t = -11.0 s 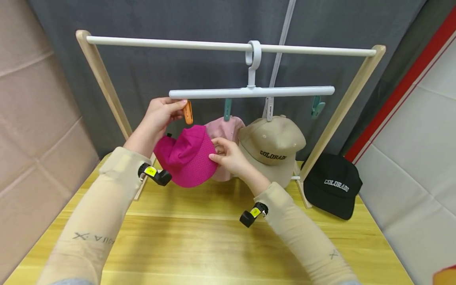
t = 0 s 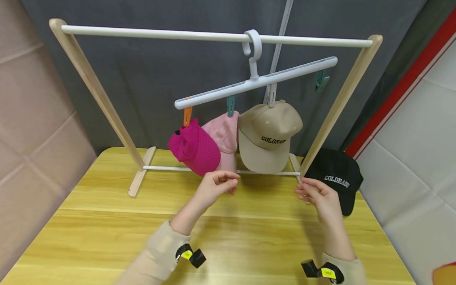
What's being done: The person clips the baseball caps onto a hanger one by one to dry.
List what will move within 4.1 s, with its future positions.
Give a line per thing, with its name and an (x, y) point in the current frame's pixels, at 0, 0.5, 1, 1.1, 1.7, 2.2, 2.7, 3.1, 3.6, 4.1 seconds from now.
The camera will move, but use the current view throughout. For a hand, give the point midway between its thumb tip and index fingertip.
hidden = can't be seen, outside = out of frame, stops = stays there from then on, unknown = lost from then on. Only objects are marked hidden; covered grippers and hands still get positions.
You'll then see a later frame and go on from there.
left hand: (238, 182) (251, 186) (260, 189) (263, 189) (276, 192) (285, 189) (288, 189) (293, 189) (302, 187) (308, 188)
right hand: (302, 182) (320, 186) (336, 187) (339, 187) (356, 191) (363, 197) (364, 203) (362, 204) stops

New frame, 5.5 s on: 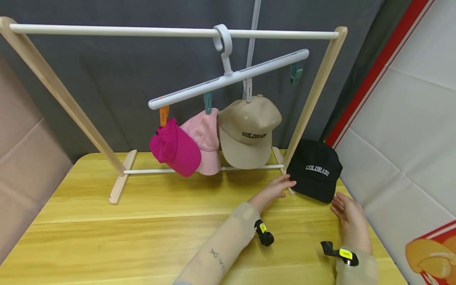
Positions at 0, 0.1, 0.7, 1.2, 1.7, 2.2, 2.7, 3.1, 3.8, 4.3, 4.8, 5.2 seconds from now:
black Colorado baseball cap: (314, 170) (314, 170) (314, 170) (318, 171) (318, 172) (319, 174) (319, 174) (320, 175) (327, 172) stops
left hand: (295, 180) (295, 179) (294, 179) (295, 180) (293, 180) (294, 182) (294, 187) (295, 187) (298, 188) (299, 190) (297, 191) (294, 192)
right hand: (338, 192) (338, 192) (342, 195) (347, 195) (345, 198) (344, 199) (343, 198) (338, 199) (340, 199) (341, 198) (341, 196) (343, 193)

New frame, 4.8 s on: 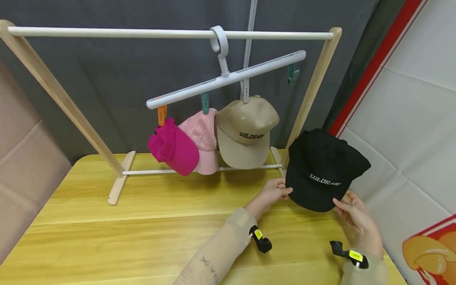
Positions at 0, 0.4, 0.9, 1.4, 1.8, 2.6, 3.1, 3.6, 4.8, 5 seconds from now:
black Colorado baseball cap: (325, 169) (323, 168) (322, 167) (319, 166) (316, 164) (305, 156) (299, 153) (292, 149) (275, 142) (273, 142)
left hand: (294, 190) (291, 191) (289, 190) (286, 189) (283, 188) (277, 183) (274, 180) (269, 179) (256, 178) (255, 178)

